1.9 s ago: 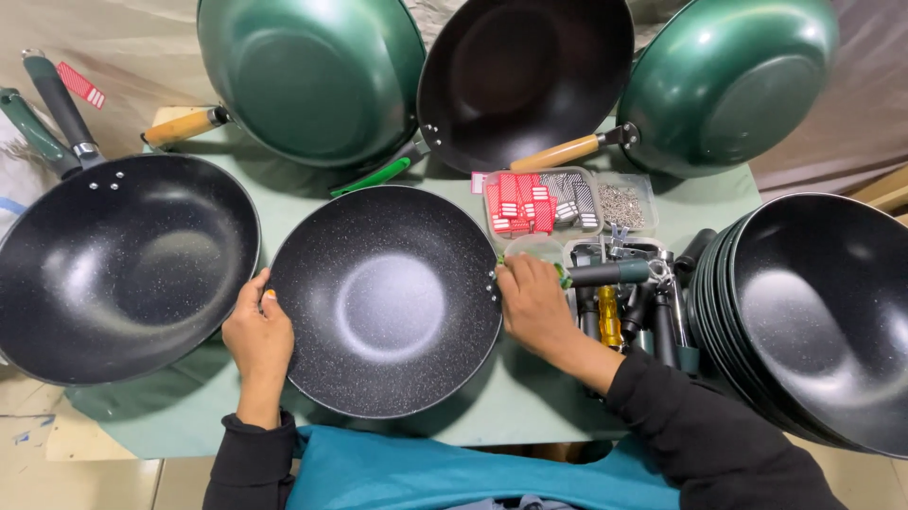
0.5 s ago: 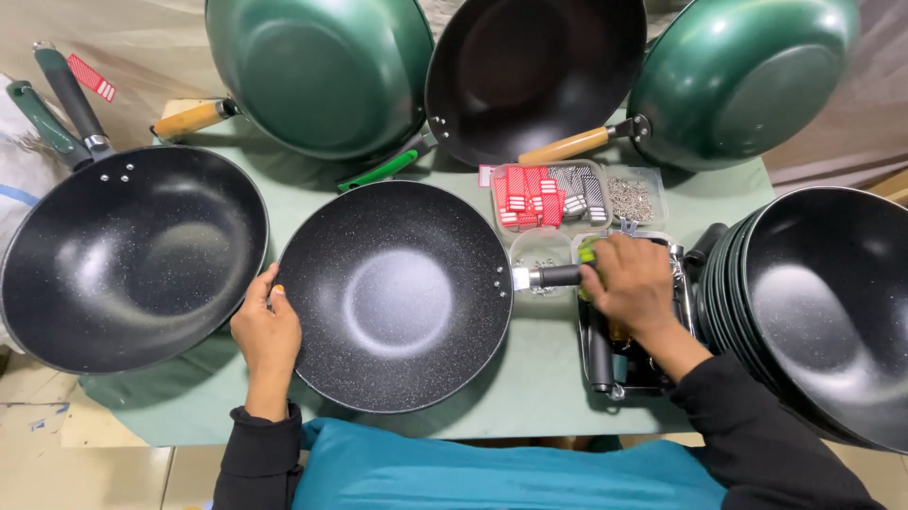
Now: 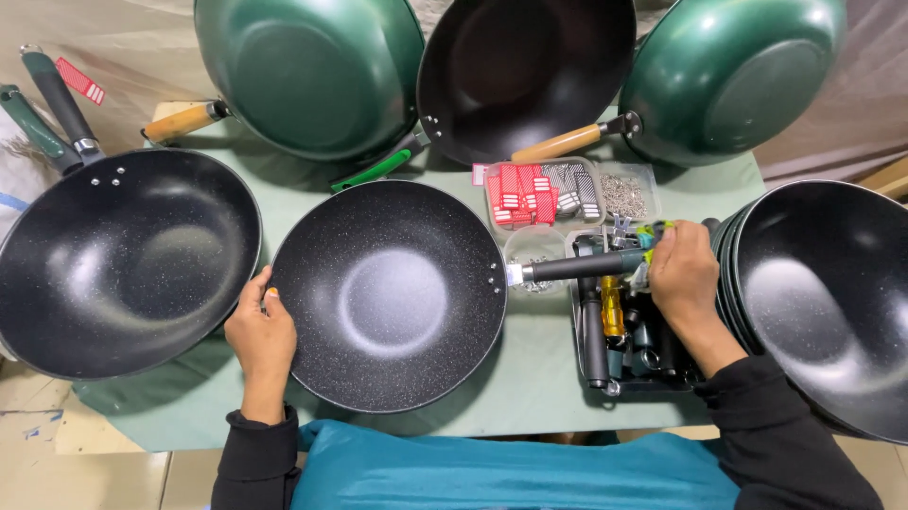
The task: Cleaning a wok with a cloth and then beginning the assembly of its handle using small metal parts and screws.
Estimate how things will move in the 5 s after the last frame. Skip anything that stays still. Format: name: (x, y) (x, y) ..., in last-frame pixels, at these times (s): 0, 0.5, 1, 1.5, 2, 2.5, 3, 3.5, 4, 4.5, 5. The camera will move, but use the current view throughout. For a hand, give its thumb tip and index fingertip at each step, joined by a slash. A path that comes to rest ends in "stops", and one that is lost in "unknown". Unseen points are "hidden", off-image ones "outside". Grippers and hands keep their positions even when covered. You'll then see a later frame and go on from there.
green wok with speckled black interior and dark handle: (389, 296) (388, 297) (389, 296) (385, 296) (389, 300) (384, 329) (402, 284) stops
green and yellow patterned cloth: (651, 248) (603, 252) (574, 259) (530, 261) (533, 264) (577, 285) (586, 283) (560, 266) (548, 259) (592, 208) (437, 257)
left hand: (267, 295)/(269, 270) (266, 296)/(267, 271) (267, 296)/(267, 271) (267, 295)/(264, 269) (253, 319)/(260, 294) (224, 327)/(251, 288) (244, 276)/(283, 285) (278, 272)/(301, 284) (280, 277)/(300, 283) (281, 279)/(295, 275) (280, 281)/(295, 275)
right hand: (670, 232)/(670, 228) (597, 262)/(591, 246) (566, 271)/(567, 242) (535, 254)/(522, 249) (546, 248)/(541, 254) (596, 300)/(575, 272) (597, 305)/(567, 290) (561, 285)/(532, 260) (552, 280)/(529, 246) (600, 199)/(610, 167) (434, 310)/(426, 260)

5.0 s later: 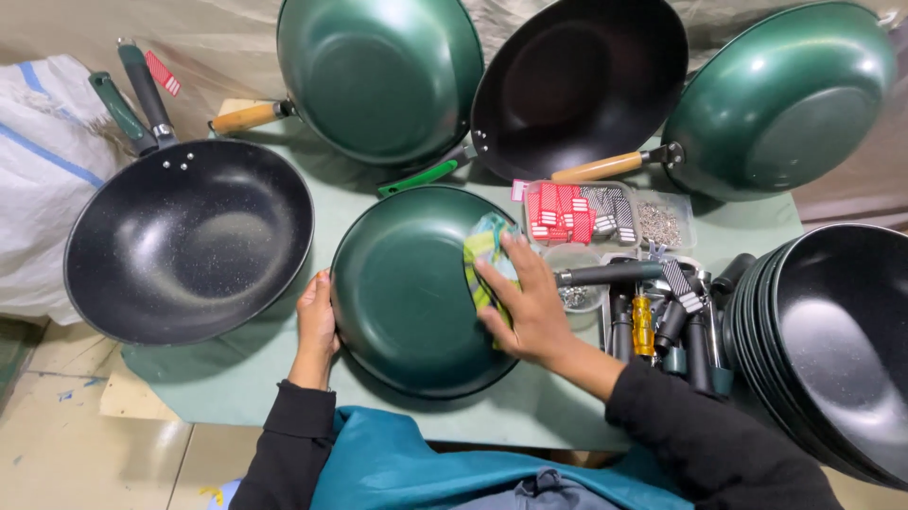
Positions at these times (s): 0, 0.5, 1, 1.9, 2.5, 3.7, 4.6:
green and yellow patterned cloth: (488, 261) (396, 252) (431, 334) (398, 214) (425, 335) (393, 234) (471, 343)
left hand: (322, 273)/(336, 268) (322, 274)/(335, 269) (325, 273)/(337, 268) (325, 273)/(338, 268) (327, 270)/(338, 264) (305, 265)/(338, 261) (334, 274)/(341, 265)
right hand: (480, 311)/(477, 263) (363, 306)/(355, 269) (433, 397)/(408, 373) (350, 254)/(358, 236) (439, 388)/(406, 376) (324, 261)/(334, 245) (498, 383)/(456, 384)

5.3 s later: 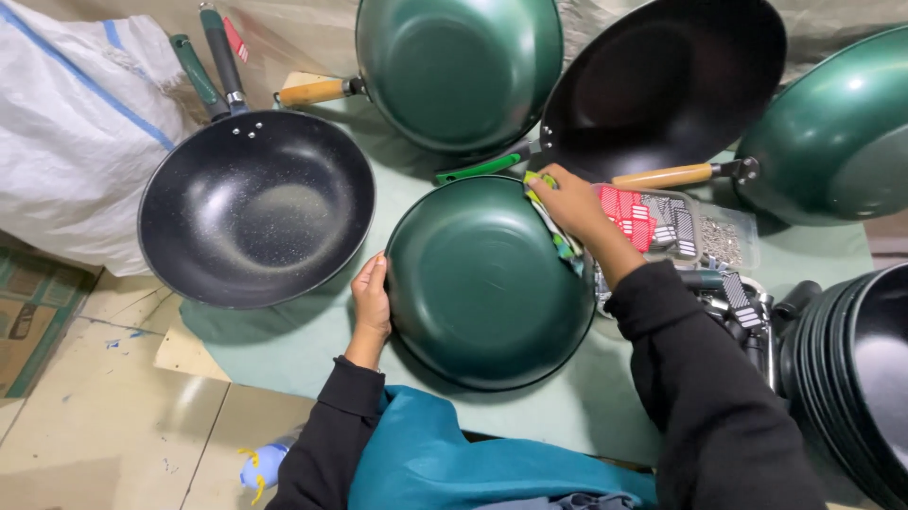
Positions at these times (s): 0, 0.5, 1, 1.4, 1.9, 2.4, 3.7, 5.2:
green and yellow patterned cloth: (550, 215) (445, 213) (396, 274) (455, 350) (584, 268) (450, 251) (619, 255) (630, 263)
left hand: (380, 259)/(387, 249) (354, 260)/(386, 252) (353, 253)/(378, 251) (382, 252)/(388, 243) stops
right hand: (526, 180)/(533, 180) (423, 184)/(434, 181) (371, 309)/(366, 275) (474, 387)/(443, 374) (581, 284)/(584, 242) (423, 308)/(421, 267) (610, 274)/(613, 259) (622, 280)/(631, 258)

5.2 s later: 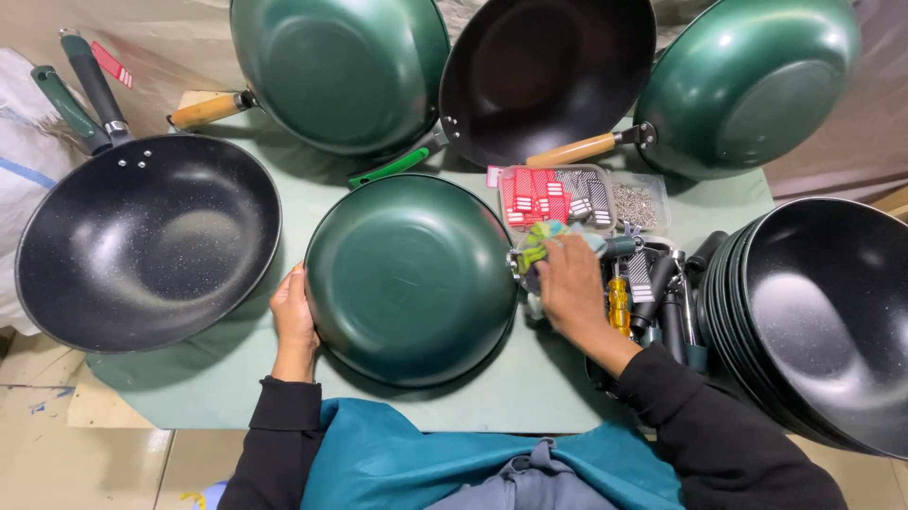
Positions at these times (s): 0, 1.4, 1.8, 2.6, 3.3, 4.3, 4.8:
green and yellow patterned cloth: (545, 246) (556, 251) (602, 245) (524, 247) (446, 248) (422, 246) (318, 287)
right hand: (539, 264)/(546, 242) (552, 258)/(558, 238) (611, 236)/(623, 227) (513, 271)/(503, 249) (446, 276)/(443, 238) (419, 274)/(412, 239) (305, 342)/(296, 314)

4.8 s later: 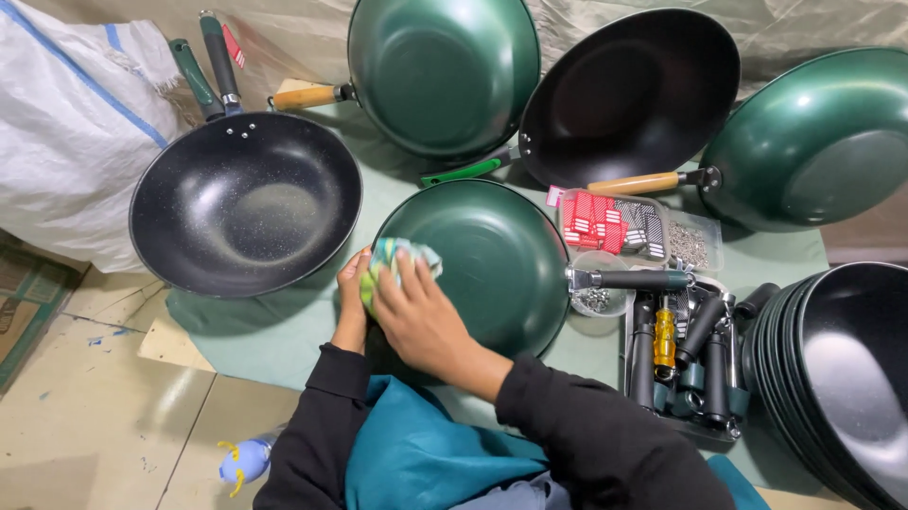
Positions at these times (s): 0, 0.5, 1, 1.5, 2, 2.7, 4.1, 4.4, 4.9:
green wok with speckled black interior and dark handle: (470, 280) (470, 277) (465, 279) (468, 274) (479, 281) (512, 280) (478, 289) (460, 277) (466, 286)
green and yellow patterned cloth: (396, 266) (520, 273) (551, 240) (555, 238) (571, 233) (443, 251) (540, 345) (504, 359) (506, 289)
left hand: (366, 253)/(370, 246) (364, 251)/(371, 245) (357, 252)/(365, 248) (354, 255)/(367, 266) (359, 224)/(369, 251) (378, 235)/(390, 272) (356, 259)/(344, 241) (373, 294)/(374, 288) (392, 322)/(376, 278)
right hand: (377, 314)/(373, 287) (523, 318)/(517, 279) (542, 210)/(550, 201) (537, 181)/(544, 198) (538, 179)/(546, 196) (404, 315)/(401, 269) (522, 354)/(531, 341) (509, 361)/(505, 357) (497, 295)/(505, 258)

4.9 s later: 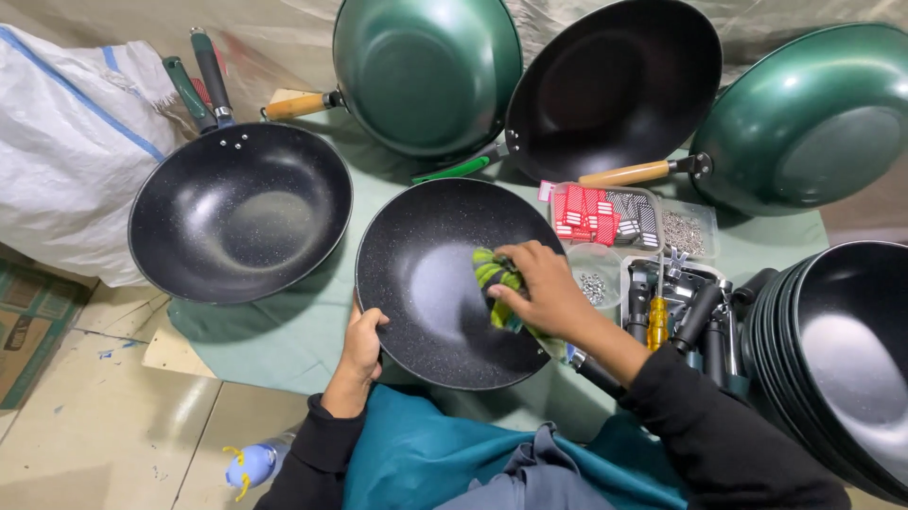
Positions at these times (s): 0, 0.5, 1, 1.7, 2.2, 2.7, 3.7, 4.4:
green and yellow patterned cloth: (499, 283) (459, 238) (418, 346) (552, 266) (571, 332) (659, 379) (625, 257) (593, 176)
left hand: (389, 321)/(373, 278) (380, 320)/(372, 292) (370, 311)/(364, 287) (375, 314)/(366, 283) (375, 315)/(362, 283) (368, 317)/(368, 286) (351, 285)/(351, 279) (354, 294)/(359, 314)
right hand: (490, 290)/(498, 253) (466, 269)/(448, 251) (453, 371)/(418, 362) (561, 304)/(554, 289) (574, 358)/(595, 348) (675, 428)/(678, 388) (653, 281)/(636, 251) (595, 217)/(608, 179)

